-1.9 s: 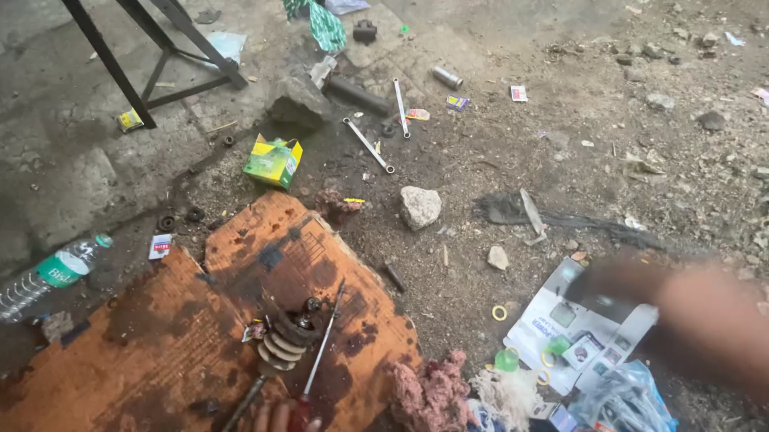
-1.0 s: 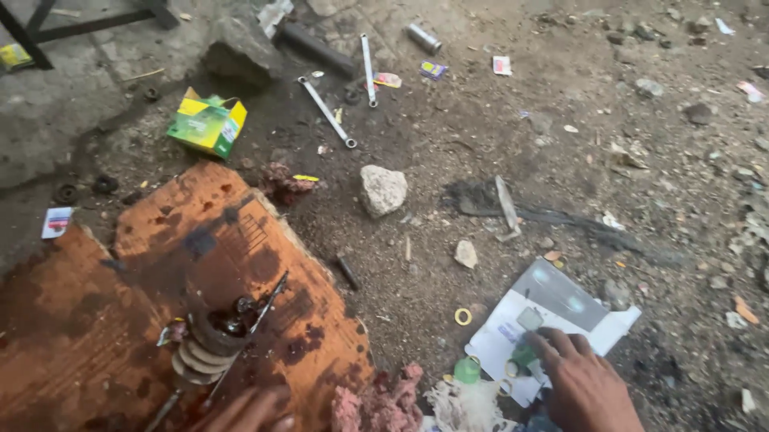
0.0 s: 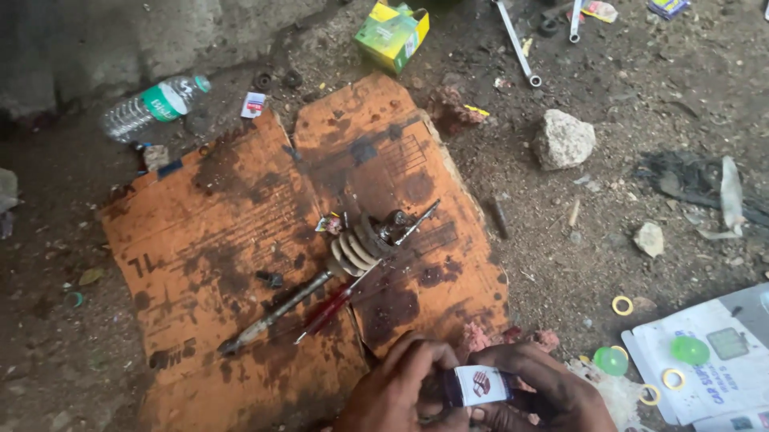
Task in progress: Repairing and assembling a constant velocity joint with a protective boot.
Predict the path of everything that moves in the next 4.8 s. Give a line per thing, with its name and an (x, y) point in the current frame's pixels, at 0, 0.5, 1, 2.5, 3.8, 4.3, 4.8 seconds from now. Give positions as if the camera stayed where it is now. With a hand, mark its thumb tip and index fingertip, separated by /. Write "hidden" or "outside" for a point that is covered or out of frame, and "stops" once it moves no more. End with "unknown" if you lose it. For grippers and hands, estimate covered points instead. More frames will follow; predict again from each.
small purple and white box: (476, 385) (469, 362) (460, 348) (440, 232) stops
small clear plastic pouch: hidden hidden hidden (447, 368) (446, 391) (448, 388) (392, 394)
left hand: (465, 407)/(448, 369) (449, 382)/(430, 317) (440, 371)/(426, 330) (424, 350)/(448, 336) (441, 383)/(444, 375) (453, 388)/(451, 369) (394, 383)/(393, 380)
right hand: (482, 411)/(481, 367) (469, 385)/(474, 345) (462, 373)/(462, 331) (444, 395)/(451, 335) (494, 363)/(491, 337) (477, 377)/(475, 367) (512, 286)/(509, 270)

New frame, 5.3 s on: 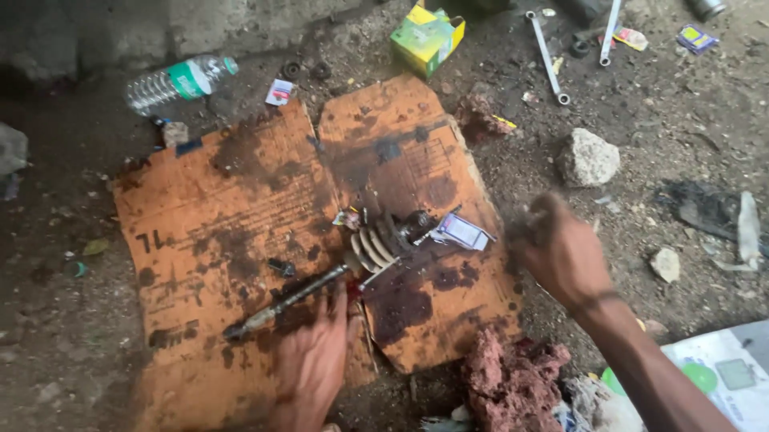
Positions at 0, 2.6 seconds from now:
red-handled screwdriver: (367, 282) (468, 128)
small greasy rag wad: (481, 118) (456, 129)
short dark metal rod: (514, 234) (364, 342)
left hand: (347, 319)/(337, 283) (392, 384)/(394, 392)
right hand: (520, 230)/(531, 214) (466, 137)/(472, 113)

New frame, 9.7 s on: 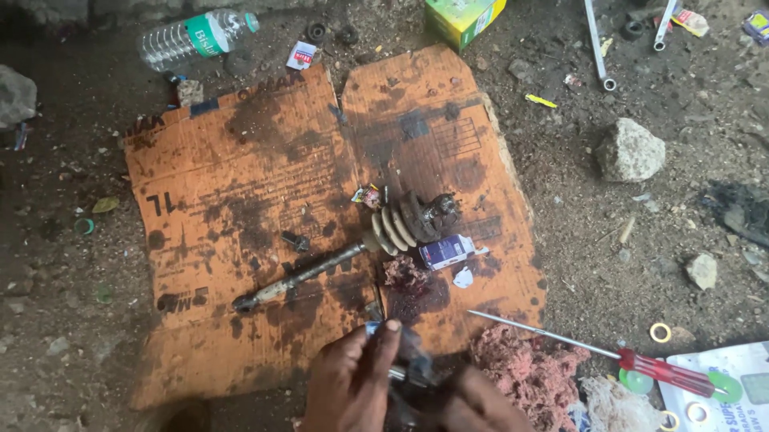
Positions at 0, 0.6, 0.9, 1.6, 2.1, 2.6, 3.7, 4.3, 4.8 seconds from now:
red-handled screwdriver: (613, 355) (613, 355) (613, 355) (613, 355) (627, 364) (632, 357) stops
small clear plastic pouch: (396, 354) (433, 311) (368, 282) stops
shiny steel joint pins: (399, 373) (511, 359) (566, 401) (531, 422) (543, 429) (522, 417) (483, 216) (480, 221) (474, 223)
left hand: (390, 330)/(406, 341) (438, 369)/(417, 293) outside/(509, 367) (487, 430)/(485, 401) outside/(494, 412) (490, 427)/(490, 406) (415, 276)/(388, 216) (413, 270)/(391, 214) (413, 271)/(391, 214)

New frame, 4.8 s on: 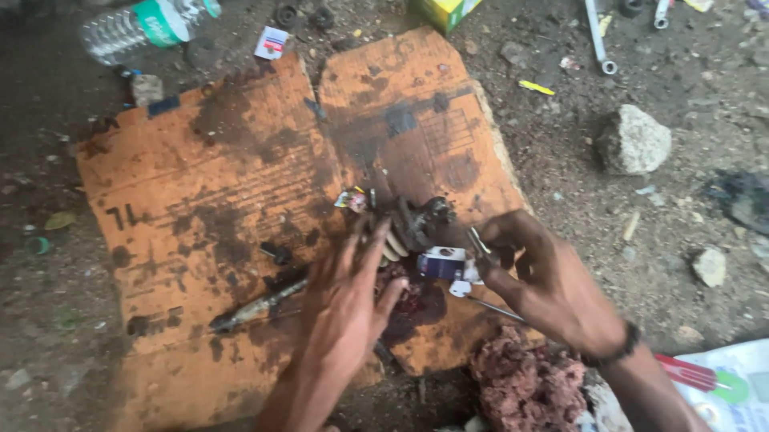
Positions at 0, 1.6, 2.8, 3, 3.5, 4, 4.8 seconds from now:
red-handled screwdriver: (655, 365) (655, 365) (560, 373) (468, 387) (472, 370) (581, 413) (483, 406)
shiny steel joint pins: (479, 244) outside stops
blue printed plastic bag: hidden (550, 393) (404, 396) (420, 426) (429, 408) (436, 409) (437, 363)
left hand: (402, 278)/(377, 216) outside/(497, 430) (341, 304)/(375, 334) (405, 370)/(414, 330) unknown
right hand: (489, 270)/(487, 244) (608, 415)/(572, 318) (553, 394)/(541, 370) (473, 415)/(462, 368) (464, 381)/(463, 346) outside/(485, 376) (482, 418)/(475, 369)

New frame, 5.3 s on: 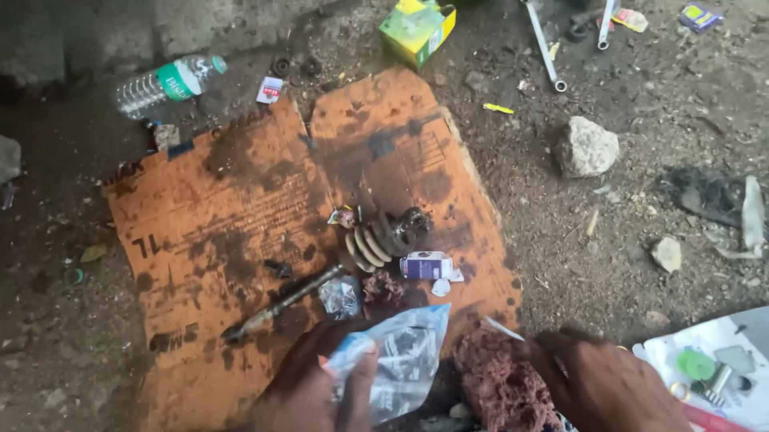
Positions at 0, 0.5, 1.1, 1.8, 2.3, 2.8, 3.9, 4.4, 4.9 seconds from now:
red-handled screwdriver: (589, 372) (622, 374) stops
blue printed plastic bag: (394, 360) (404, 350) (384, 374) (372, 425) (401, 382) (389, 371) (231, 399) stops
black rubber boot: hidden hidden hidden hidden hidden (430, 363) (268, 397) (180, 417) outside
axle shaft with CV joint: (348, 263) (348, 263) (348, 263) (348, 263) (348, 263) (348, 263) (348, 263) (288, 247) (296, 260)
left hand: (370, 349)/(376, 317) (383, 350)/(381, 328) (353, 338)/(351, 346) (304, 329)/(289, 323) (374, 368)/(347, 336) (393, 376)/(379, 340) (291, 395)/(258, 365) unknown
right hand: (525, 353)/(529, 348) (406, 397)/(423, 340) (402, 426)/(405, 416) (413, 420)/(417, 378) (438, 417)/(433, 392) (452, 376)/(455, 352) (332, 354)/(326, 342) (305, 316)/(280, 290) (318, 274)/(331, 247)

